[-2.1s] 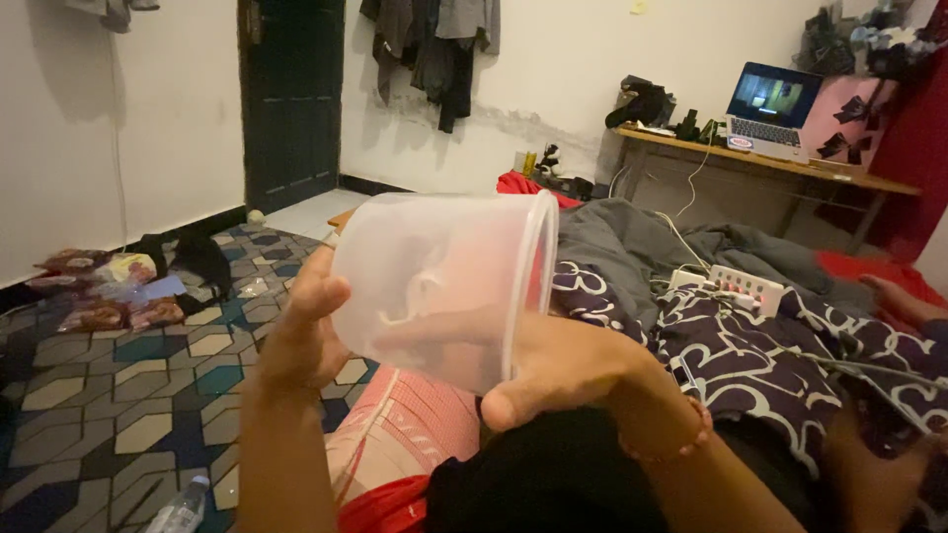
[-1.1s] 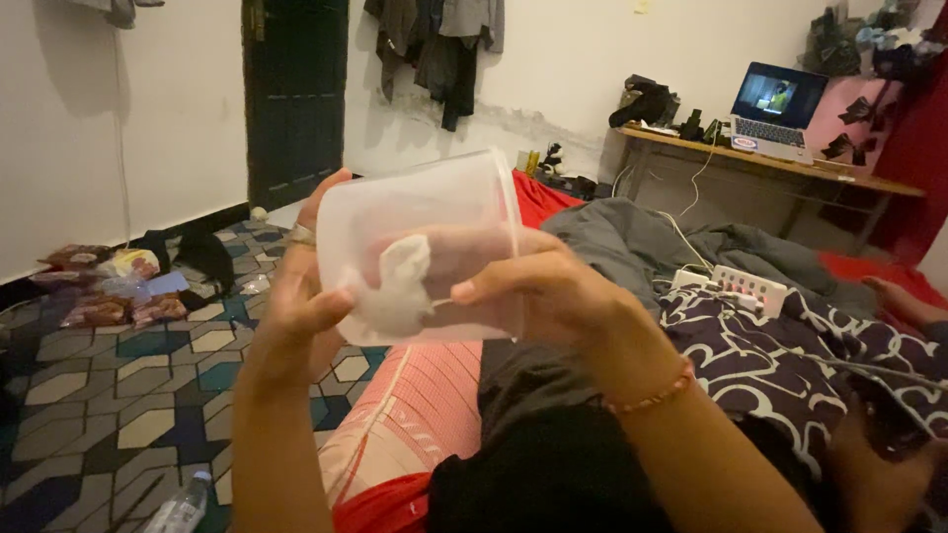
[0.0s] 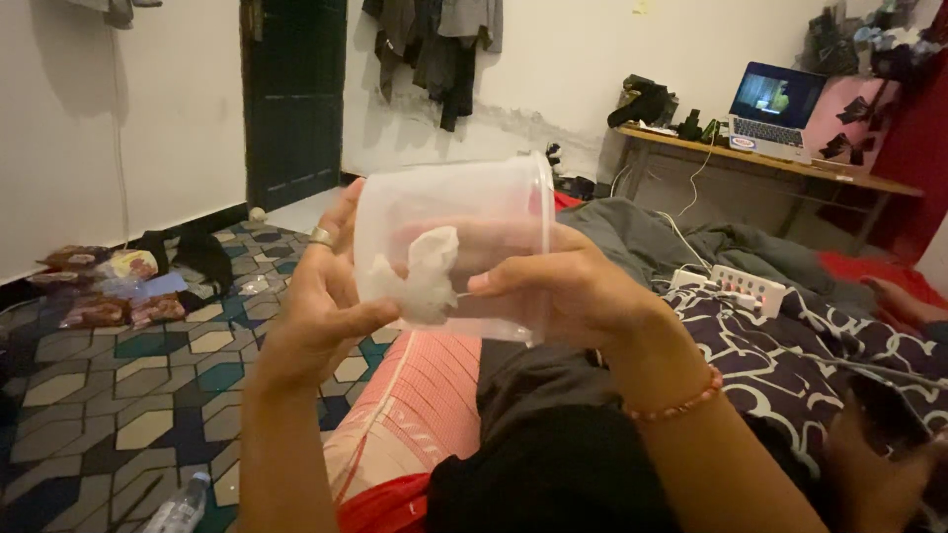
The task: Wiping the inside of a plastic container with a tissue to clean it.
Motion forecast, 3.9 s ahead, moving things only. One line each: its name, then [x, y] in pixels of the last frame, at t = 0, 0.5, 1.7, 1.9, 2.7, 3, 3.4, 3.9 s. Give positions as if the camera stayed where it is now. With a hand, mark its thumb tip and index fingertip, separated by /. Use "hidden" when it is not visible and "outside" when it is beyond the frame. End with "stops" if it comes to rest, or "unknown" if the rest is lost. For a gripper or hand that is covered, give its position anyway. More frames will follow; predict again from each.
clear plastic container: [453, 247] [463, 261] [462, 244] [454, 253] [450, 274] [444, 295] [443, 299] [442, 344]
white tissue: [418, 277] [401, 287] [406, 275] [402, 294] [409, 308] [388, 339] [390, 329] [401, 403]
left hand: [397, 307]/[370, 180] [367, 225]/[411, 208] [386, 284]/[375, 179] [323, 233]/[388, 210] [355, 267]/[393, 221] [368, 244]/[411, 244] [379, 290]/[393, 222] [376, 332]/[416, 287]
right hand: [483, 283]/[428, 239] [469, 300]/[427, 255] [481, 298]/[433, 270] [475, 331]/[432, 297] [484, 317]/[434, 293] [449, 368]/[402, 331] [464, 348]/[415, 314] [477, 441]/[419, 404]

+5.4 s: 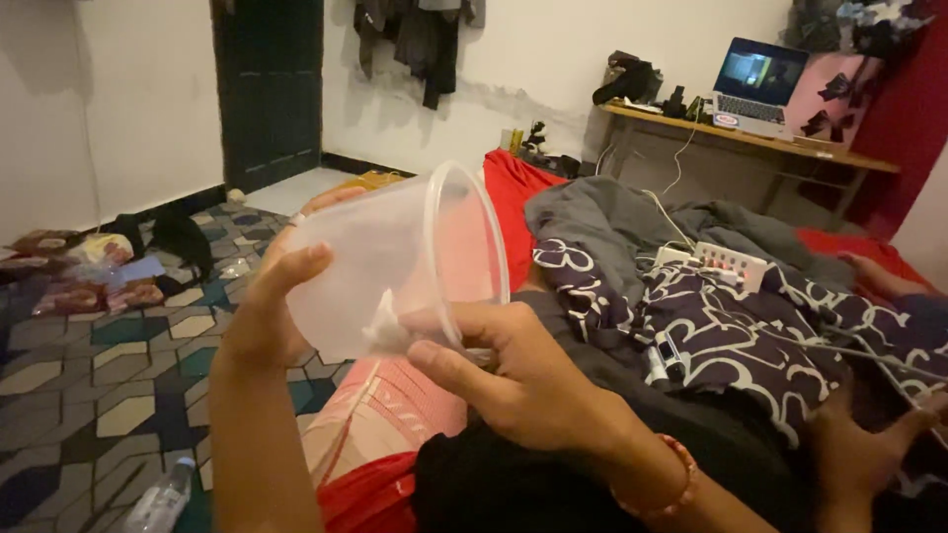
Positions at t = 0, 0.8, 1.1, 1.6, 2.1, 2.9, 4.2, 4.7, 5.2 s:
clear plastic container: [397, 266] [404, 265] [408, 287] [399, 287] [411, 289] [434, 294] [395, 246] [376, 239] [378, 255]
white tissue: [388, 326] [399, 327] [453, 318] [455, 313] [399, 314] [386, 304] [361, 281] [397, 274] [363, 309]
left hand: [331, 250]/[361, 196] [310, 229]/[365, 215] [357, 256]/[365, 218] [381, 340]/[366, 226] [406, 360]/[389, 220] [434, 391]/[417, 226] [320, 236]/[329, 173] [279, 207]/[322, 175] [266, 197]/[345, 211]
right hand: [423, 358]/[404, 339] [409, 351]/[410, 340] [430, 320]/[452, 330] [437, 320]/[456, 335] [423, 330]/[392, 318] [439, 262]/[389, 263] [419, 273]/[379, 243] [426, 232]/[400, 255] [382, 325]/[376, 318]

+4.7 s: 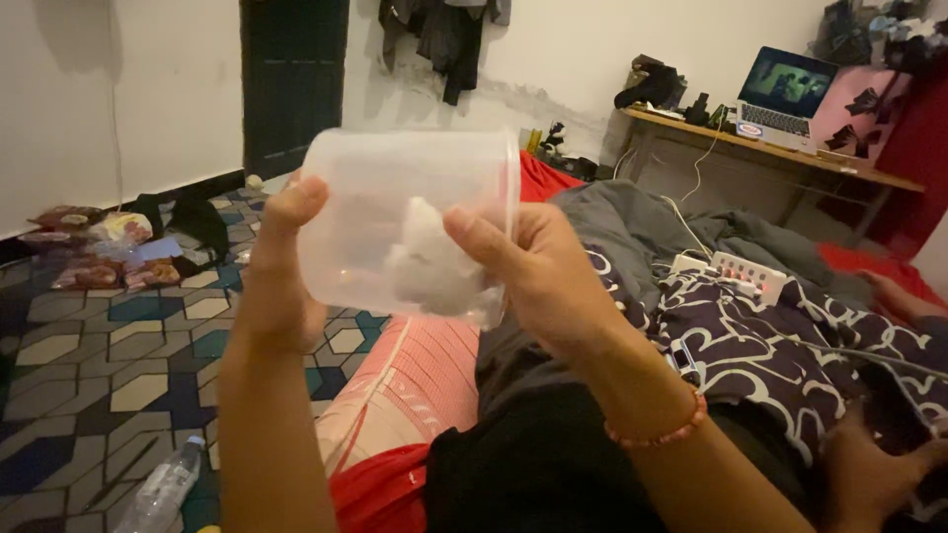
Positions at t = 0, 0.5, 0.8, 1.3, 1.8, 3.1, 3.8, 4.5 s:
clear plastic container: [410, 225] [410, 242] [405, 211] [405, 219] [417, 229] [435, 239] [455, 226] [469, 208]
white tissue: [430, 261] [394, 293] [429, 271] [387, 286] [362, 280] [465, 272] [486, 253] [496, 234]
left hand: [319, 186]/[358, 159] [307, 176]/[376, 197] [318, 182]/[361, 172] [299, 181]/[348, 156] [344, 214]/[352, 141] [361, 244]/[373, 165] [344, 198]/[336, 191] [281, 196]/[310, 190]
right hand: [462, 220]/[432, 242] [413, 311]/[405, 304] [410, 295]/[428, 287] [392, 362]/[368, 282] [435, 349]/[383, 260] [487, 272]/[464, 262] [495, 246]/[481, 232] [513, 220]/[498, 213]

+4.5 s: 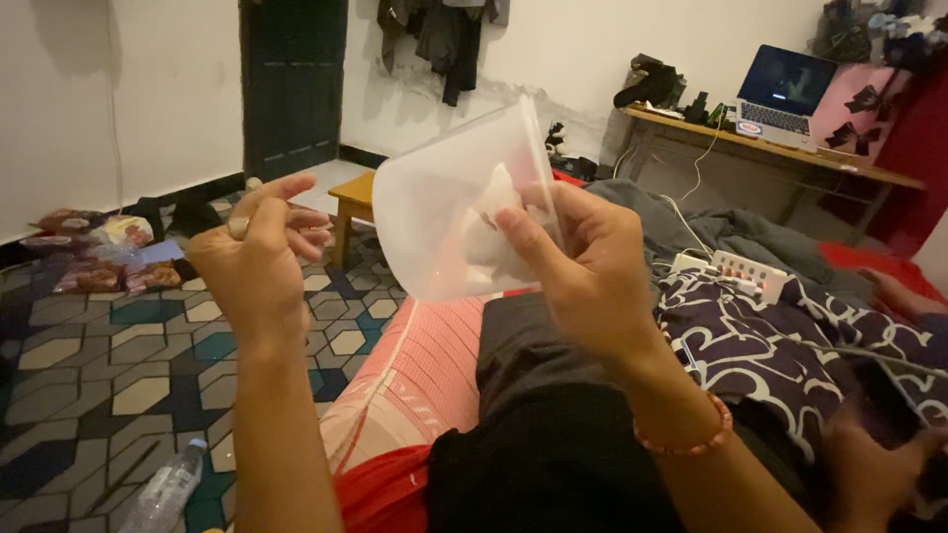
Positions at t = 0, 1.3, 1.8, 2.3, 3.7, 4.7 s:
clear plastic container: [467, 204] [460, 259] [453, 261] [446, 283] [405, 191] [433, 224]
white tissue: [493, 230] [414, 297] [438, 291] [429, 347] [427, 218] [449, 250]
left hand: [278, 194]/[307, 187] [374, 199]/[416, 200] [354, 197]/[420, 200] [363, 202]/[403, 208] [217, 196]/[256, 133] [378, 215]/[385, 168]
right hand: [510, 216]/[495, 209] [419, 395]/[400, 284] [413, 475]/[417, 365] [463, 367]/[465, 359] [451, 235]/[433, 198] [464, 226]/[443, 231]

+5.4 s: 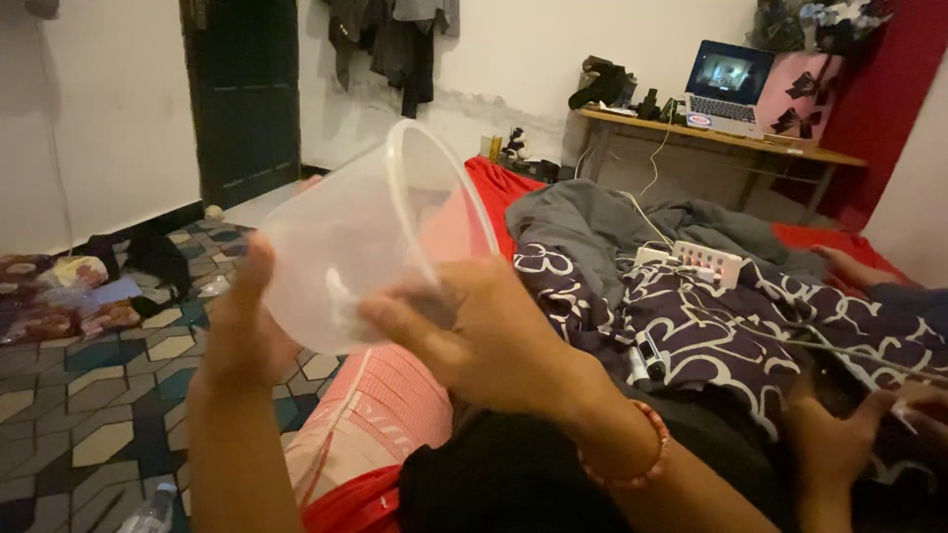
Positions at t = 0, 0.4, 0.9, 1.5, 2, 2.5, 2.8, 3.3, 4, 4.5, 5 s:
clear plastic container: [379, 241] [379, 256] [381, 260] [383, 267] [386, 269] [391, 270] [384, 271] [377, 259] [383, 264] [390, 276] [389, 276]
white tissue: [350, 306] [352, 309] [353, 317] [354, 321] [360, 324] [366, 322] [358, 324] [354, 332] [350, 348] stops
left hand: [248, 224]/[335, 209] [305, 255]/[332, 205] [309, 260]/[325, 213] [312, 261]/[344, 214] [319, 262]/[344, 216] [323, 260]/[350, 229] [321, 262]/[352, 211] [285, 253]/[346, 223] [276, 244]/[338, 224] [284, 250]/[348, 231] [279, 242]/[340, 228]
right hand: [375, 312]/[366, 307] [360, 314]/[358, 308] [358, 307]/[365, 321] [363, 309]/[385, 332] [368, 312]/[381, 326] [374, 312]/[385, 327] [365, 326]/[373, 330] [374, 371]/[370, 340] [370, 436]/[357, 354] [376, 463]/[358, 366] [383, 484]/[343, 349]

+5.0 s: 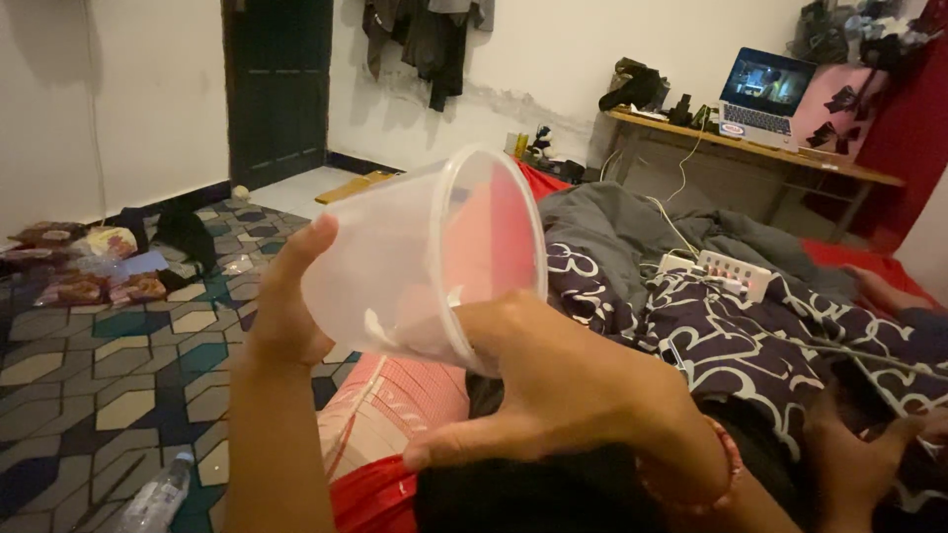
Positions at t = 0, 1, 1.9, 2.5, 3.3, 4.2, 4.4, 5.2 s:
clear plastic container: [427, 261] [440, 275] [447, 287] [455, 296] [433, 248] [440, 253] [438, 260] [448, 247]
white tissue: [394, 329] [383, 329] [384, 343] [405, 343] [418, 325] [472, 271] [454, 313] [463, 299]
left hand: [318, 220]/[375, 211] [347, 221]/[404, 217] [350, 232]/[404, 225] [367, 237]/[421, 234] [336, 202]/[401, 207] [384, 257]/[397, 208] [378, 248]/[407, 217] [391, 247]/[408, 211]
right hand: [420, 465]/[382, 329] [435, 493]/[377, 347] outside/[385, 366] [471, 527]/[410, 396] [463, 347]/[431, 331] [499, 267]/[467, 237] [468, 351]/[430, 300] [486, 296]/[461, 283]

